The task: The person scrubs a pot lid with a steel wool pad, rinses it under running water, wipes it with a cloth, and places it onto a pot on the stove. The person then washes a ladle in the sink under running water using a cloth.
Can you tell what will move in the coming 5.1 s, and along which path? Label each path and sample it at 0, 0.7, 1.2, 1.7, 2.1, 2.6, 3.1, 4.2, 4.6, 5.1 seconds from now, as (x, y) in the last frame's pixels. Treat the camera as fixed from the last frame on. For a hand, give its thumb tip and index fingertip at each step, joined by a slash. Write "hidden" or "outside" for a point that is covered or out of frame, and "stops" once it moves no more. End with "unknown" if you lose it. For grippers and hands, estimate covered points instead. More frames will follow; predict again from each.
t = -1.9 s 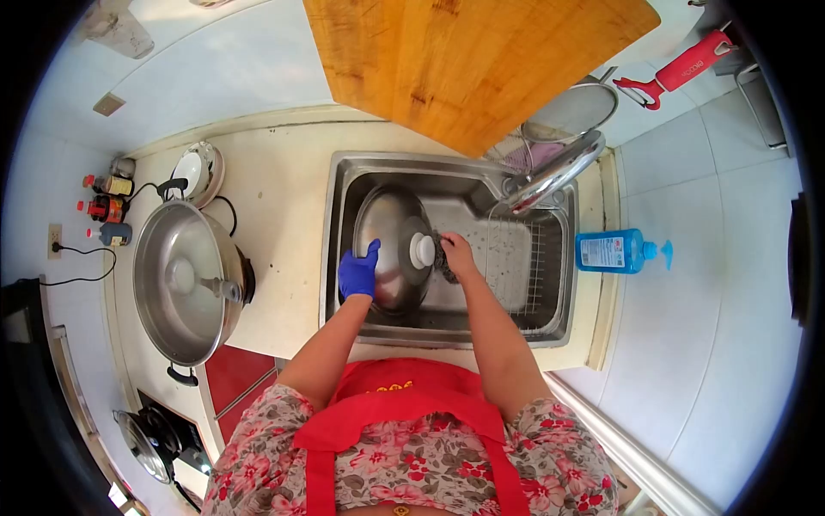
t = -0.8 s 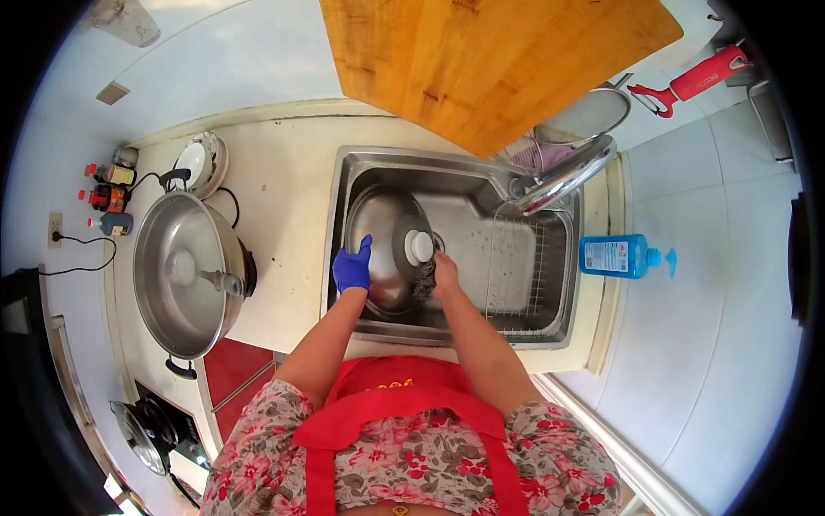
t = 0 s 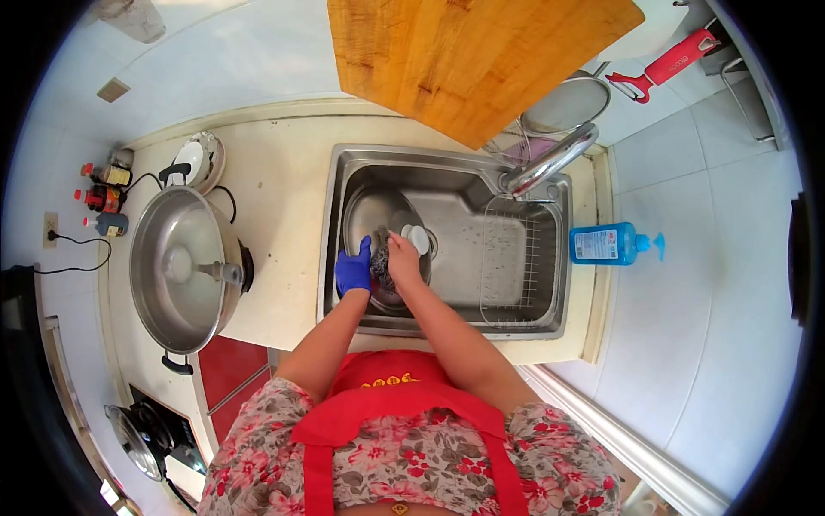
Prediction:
steel pot lid with white knob: (384, 243) (387, 233) (427, 235) (447, 249) (409, 241) (427, 254) (429, 235) (434, 260) stops
steel wool pad: (380, 262) (390, 252) (470, 272) (496, 276) (515, 280) (392, 213) (376, 257) (414, 230) (407, 243) (400, 245)
left hand: (370, 241)/(345, 253) (365, 235)/(351, 242) (444, 268)/(435, 268) (365, 236)/(351, 227) (350, 259)/(347, 249) (364, 275)/(362, 268) (369, 255)/(366, 247) (378, 275)/(370, 271) stops
right hand: (391, 240)/(390, 233) (395, 252)/(397, 246) (446, 228)/(461, 230) (514, 272)/(509, 261) (513, 259)/(520, 246) (406, 217)/(398, 206) (389, 253)/(381, 243) (429, 241)/(421, 231) (420, 253)/(410, 243) (417, 253)/(407, 243)

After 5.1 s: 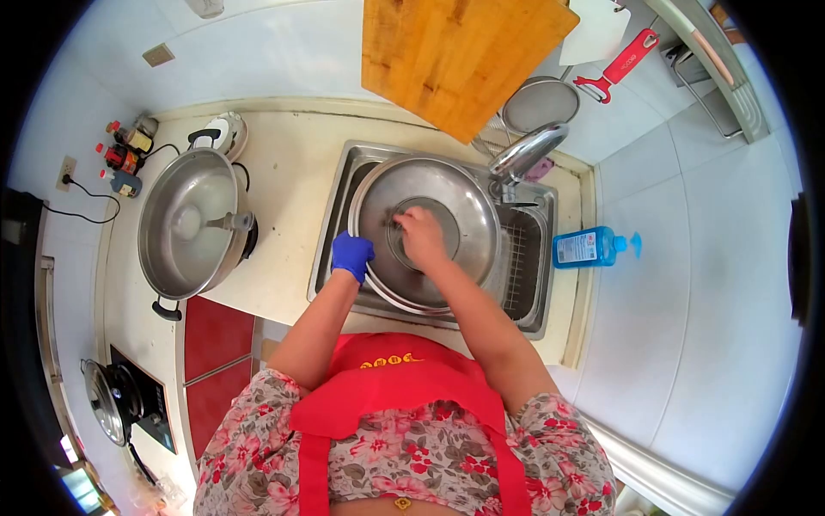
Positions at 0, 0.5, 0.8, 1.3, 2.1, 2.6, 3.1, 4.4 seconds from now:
steel pot lid with white knob: (424, 236) (420, 223) (414, 234) (409, 233) (416, 233) (396, 232) (401, 221) (400, 209)
steel wool pad: (394, 219) (380, 206) (433, 178) (449, 179) (389, 231) (452, 226) (397, 244) (428, 237)
left hand: (369, 244)/(365, 241) (363, 226)/(362, 216) (363, 230)/(367, 214) (356, 234)/(352, 221) (382, 231)/(390, 210) (351, 219)/(342, 218) (343, 241)/(340, 231) (344, 242)/(341, 231)
right hand: (409, 228)/(401, 218) (397, 219)/(388, 205) (442, 180)/(437, 168) (453, 178)/(455, 166) (393, 235)/(390, 230) (456, 205)/(469, 194) (407, 257)/(420, 232) (426, 243)/(427, 231)

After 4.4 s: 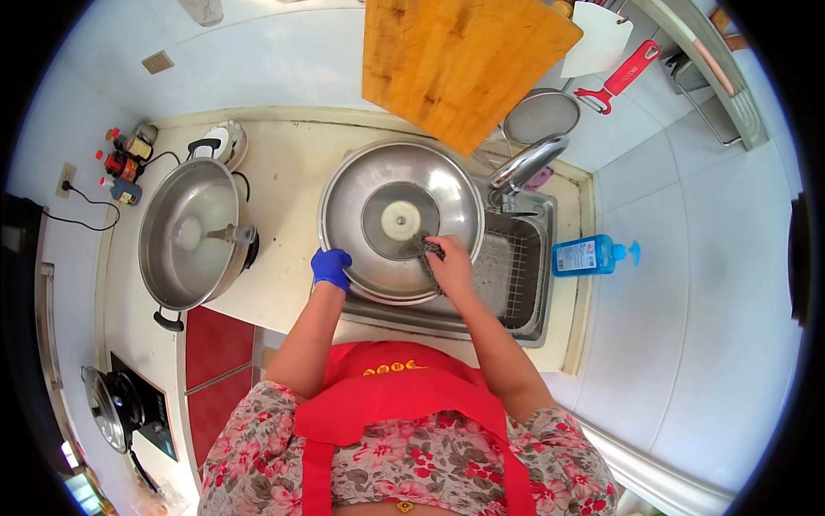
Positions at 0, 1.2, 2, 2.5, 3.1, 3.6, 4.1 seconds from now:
steel pot lid with white knob: (401, 222) (427, 269) (525, 269) (547, 264) (490, 290) (452, 282) (447, 279)
steel wool pad: (429, 252) (592, 277) (592, 277) (592, 277) (500, 250) (424, 260) (420, 258)
left hand: (345, 255)/(342, 244) (363, 256)/(368, 258) (467, 272)/(464, 275) (493, 269)/(491, 273) (425, 305)/(422, 307) (391, 310)/(391, 319) (387, 311)/(388, 318)
right hand: (427, 256)/(428, 243) (492, 252)/(492, 242) (643, 253)/(633, 253) (638, 240)/(633, 242) (483, 265)/(492, 246) (439, 268)/(441, 254) (430, 267)/(432, 253)

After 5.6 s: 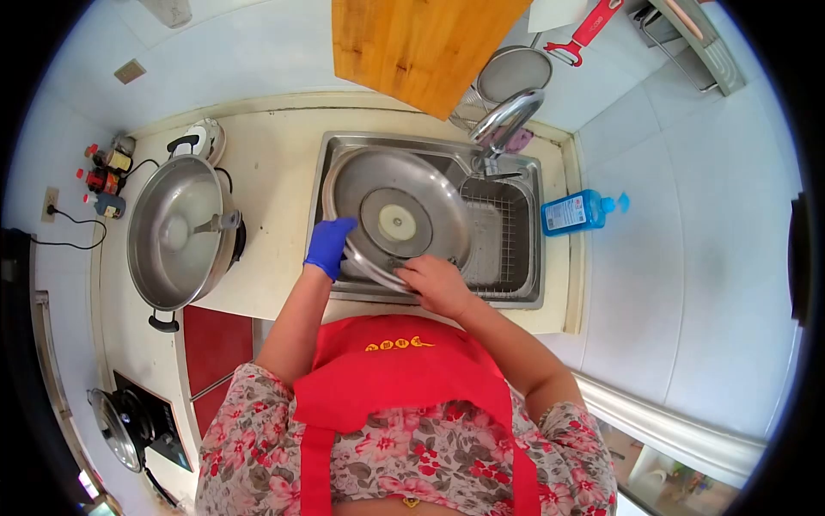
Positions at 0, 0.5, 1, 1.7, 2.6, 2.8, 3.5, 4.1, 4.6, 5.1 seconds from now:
steel pot lid with white knob: (397, 221) (420, 214) (404, 201) (403, 199) (430, 224) (428, 226) (421, 237) stops
steel wool pad: (401, 268) (450, 224) (486, 192) (418, 162) (486, 197) (473, 190) (455, 201) (457, 197) (474, 202) (452, 197)
left hand: (352, 219)/(357, 222) (348, 208)/(337, 211) (327, 187)/(346, 197) (340, 178)/(361, 196) (358, 190)/(373, 212) (359, 191)/(374, 213) (373, 203)/(363, 227) (378, 203)/(373, 214) (384, 202)/(371, 223) (383, 204)/(370, 221)
right hand: (417, 289)/(402, 272) (486, 217)/(477, 218) (482, 203)/(489, 190) (418, 178)/(422, 160) (487, 196)/(489, 177) (471, 199)/(480, 183) (451, 209)/(452, 205) (459, 202)/(462, 199) (469, 206)/(472, 204) (457, 205)/(461, 203)

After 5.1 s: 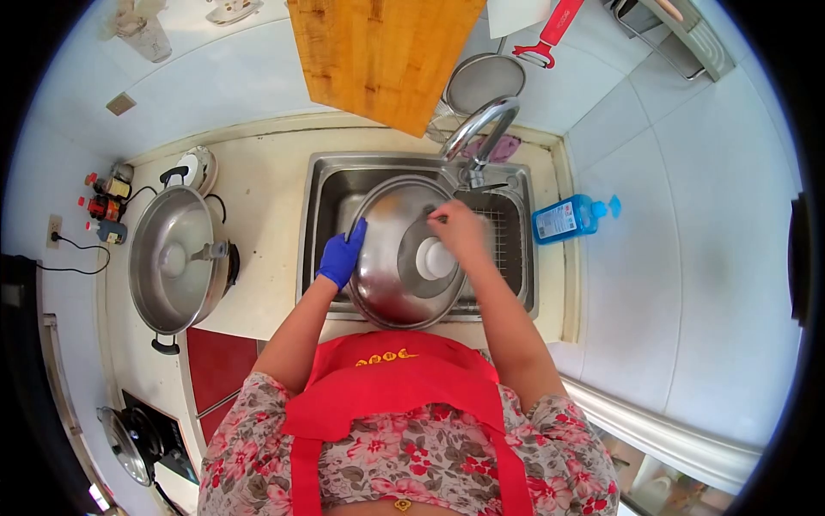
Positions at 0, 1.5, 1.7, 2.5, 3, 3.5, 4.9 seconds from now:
steel pot lid with white knob: (409, 253) (403, 256) (403, 256) (402, 255) (381, 241) (368, 223) (400, 228)
steel wool pad: (432, 215) (387, 258) (385, 267) (384, 275) (462, 261) (473, 235) (473, 235)
left hand: (364, 227)/(354, 243) (358, 235)/(347, 246) (362, 237)/(350, 245) (355, 232)/(345, 247) (320, 216)/(332, 238) (327, 202)/(334, 228) (373, 236)/(383, 205)
right hand: (437, 223)/(441, 220) (398, 259)/(401, 258) (399, 272)/(401, 269) (399, 276)/(401, 276) (461, 270)/(465, 261) (490, 191)/(492, 185) (410, 165)/(411, 161)

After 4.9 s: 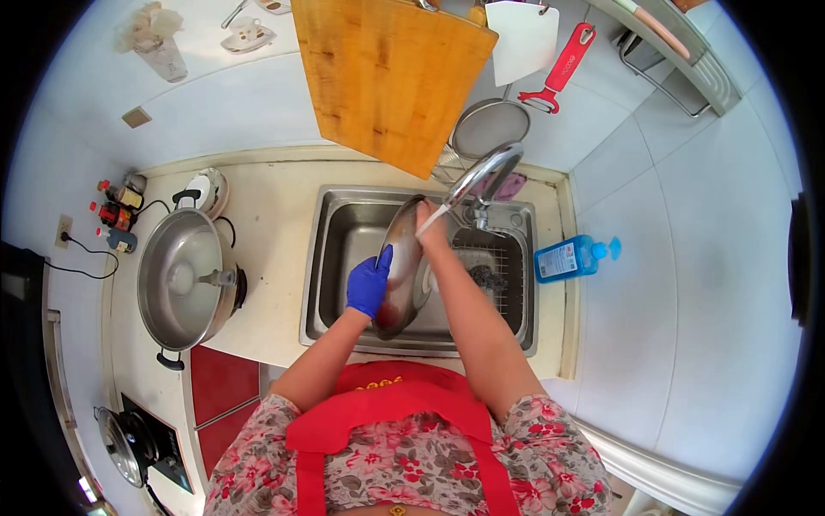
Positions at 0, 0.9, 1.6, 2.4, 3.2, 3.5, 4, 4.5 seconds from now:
steel pot lid with white knob: (404, 267) (388, 266) (402, 264) (417, 278) (384, 240) (385, 237) (421, 255) (367, 274)
left hand: (377, 274)/(387, 245) (366, 247)/(350, 263) (443, 257)/(426, 221) (377, 224)/(376, 230) (339, 229)/(338, 223) (341, 239)/(339, 235) (390, 266)/(385, 258) (333, 246)/(350, 262)
right hand: (416, 205)/(417, 200) (435, 225)/(442, 218) (452, 269)/(449, 277) (468, 295)/(465, 305) (434, 222)/(439, 233) (434, 213)/(436, 226) (481, 242)/(472, 256) (408, 282)/(421, 289)

